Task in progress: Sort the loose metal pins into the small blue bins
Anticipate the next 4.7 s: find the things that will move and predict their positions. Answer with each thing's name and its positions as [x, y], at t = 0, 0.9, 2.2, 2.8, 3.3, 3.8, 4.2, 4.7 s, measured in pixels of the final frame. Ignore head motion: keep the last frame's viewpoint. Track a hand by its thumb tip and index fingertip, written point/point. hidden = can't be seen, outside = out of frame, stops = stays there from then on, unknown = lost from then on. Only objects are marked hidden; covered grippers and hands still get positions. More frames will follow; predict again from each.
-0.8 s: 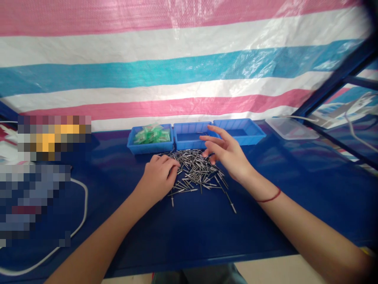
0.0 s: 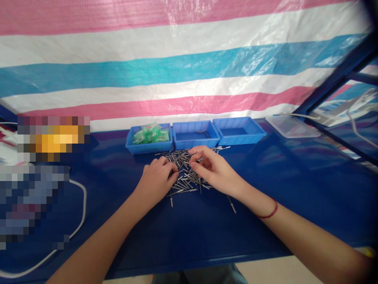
thin metal pin: hidden hidden hidden hidden [176, 173] [186, 164] [186, 164] [197, 127]
left hand: [177, 172]/[175, 173] [184, 165]/[184, 164] [176, 158]/[179, 151] [172, 177]/[164, 181] [173, 173]/[170, 176] [188, 170]/[187, 169] [184, 168]/[182, 167] [186, 175]/[187, 170]
right hand: [192, 165]/[189, 154] [188, 166]/[184, 169] [201, 144]/[200, 134] [201, 152]/[201, 137] [193, 165]/[189, 162] [189, 166]/[189, 168] [192, 164]/[187, 165] [202, 129]/[202, 130]

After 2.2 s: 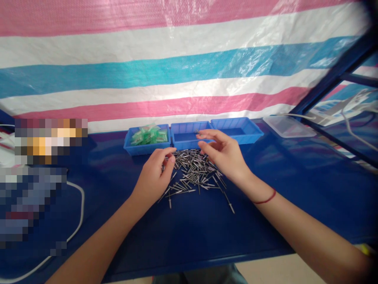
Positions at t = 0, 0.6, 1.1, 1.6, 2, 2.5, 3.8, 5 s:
thin metal pin: hidden hidden [175, 174] [184, 165] [184, 164] [195, 128] hidden hidden
left hand: [174, 159]/[177, 152] [171, 178]/[163, 183] [172, 174]/[169, 177] [186, 171]/[186, 170] [182, 168]/[181, 168] [184, 176]/[186, 171] [180, 186]/[182, 187] [184, 168]/[183, 164]
right hand: [199, 145]/[198, 134] [199, 153]/[199, 138] [191, 166]/[188, 163] [188, 167]/[187, 169] [190, 165]/[186, 166] [201, 129]/[200, 131] [199, 168]/[201, 173] [194, 165]/[188, 166]

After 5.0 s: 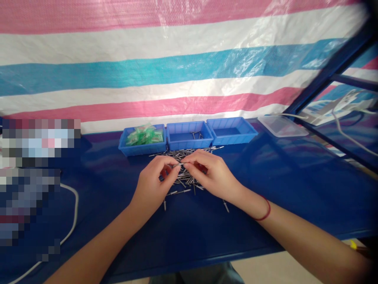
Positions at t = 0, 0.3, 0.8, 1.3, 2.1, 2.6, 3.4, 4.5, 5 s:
thin metal pin: [182, 163] [193, 134] hidden hidden hidden hidden hidden hidden hidden
left hand: [178, 168]/[178, 165] [178, 174]/[181, 167] [175, 183]/[175, 184] [174, 169]/[178, 167] [180, 171]/[177, 169] [182, 173]/[183, 169] [180, 170]/[180, 169] [176, 173]/[175, 175] [180, 171]/[179, 170]
right hand: [188, 165]/[182, 167] [198, 136]/[196, 139] [189, 154]/[194, 158] [186, 174]/[184, 174] [182, 171]/[182, 171] [186, 173]/[183, 170] [188, 170]/[182, 167] [190, 167]/[189, 170] [183, 168]/[183, 168]

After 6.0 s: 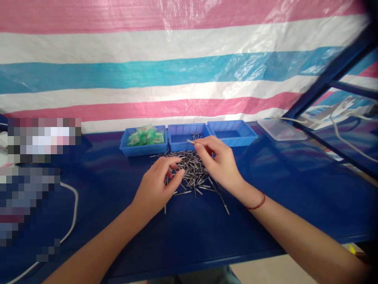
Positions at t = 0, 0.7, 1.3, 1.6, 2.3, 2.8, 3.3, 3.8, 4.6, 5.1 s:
thin metal pin: hidden hidden hidden [180, 166] [182, 164] [181, 158] hidden hidden hidden hidden
left hand: [181, 172]/[181, 163] [182, 191]/[180, 186] [183, 179]/[180, 180] [180, 170]/[179, 171] [182, 170]/[181, 170] [178, 168]/[176, 164] [177, 178]/[181, 179] [177, 178]/[176, 180] [178, 169]/[180, 168] [177, 169]/[179, 167]
right hand: [198, 147]/[191, 147] [199, 149]/[193, 145] [193, 159]/[187, 160] [184, 170]/[184, 171] [185, 166]/[184, 166] [188, 159]/[184, 162] [197, 141]/[194, 141] [187, 168]/[186, 172] [183, 169]/[182, 175] [185, 168]/[188, 168]

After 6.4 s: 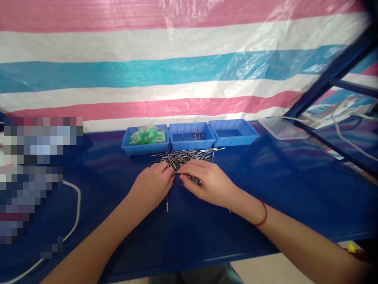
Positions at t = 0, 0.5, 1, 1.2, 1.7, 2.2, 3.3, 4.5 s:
thin metal pin: [177, 173] [180, 166] [182, 164] [184, 163] [187, 156] hidden hidden hidden
left hand: [173, 176]/[170, 178] [180, 168]/[181, 159] [181, 168]/[181, 164] [180, 167]/[181, 163] [180, 167]/[183, 160] [173, 174]/[169, 177] [178, 169]/[178, 172] [187, 174]/[184, 174]
right hand: [183, 177]/[178, 177] [183, 171]/[182, 178] [182, 173]/[181, 174] [185, 167]/[185, 166] [187, 158]/[186, 156] [185, 137]/[180, 136] [185, 174]/[183, 170] [189, 171]/[184, 170]

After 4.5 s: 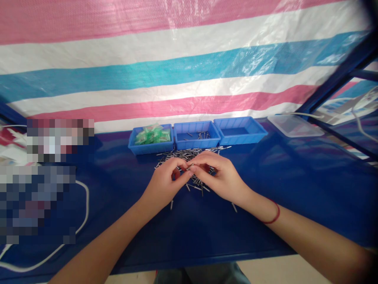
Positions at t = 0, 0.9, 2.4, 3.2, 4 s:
thin metal pin: hidden hidden [191, 162] [191, 164] [191, 135]
left hand: [192, 172]/[189, 172] [182, 174]/[186, 173] [187, 165]/[187, 167] [195, 170]/[198, 169] [181, 163]/[181, 153]
right hand: [193, 169]/[188, 168] [195, 136]/[193, 132] [195, 167]/[194, 172] [196, 165]/[194, 169] [197, 136]/[194, 139]

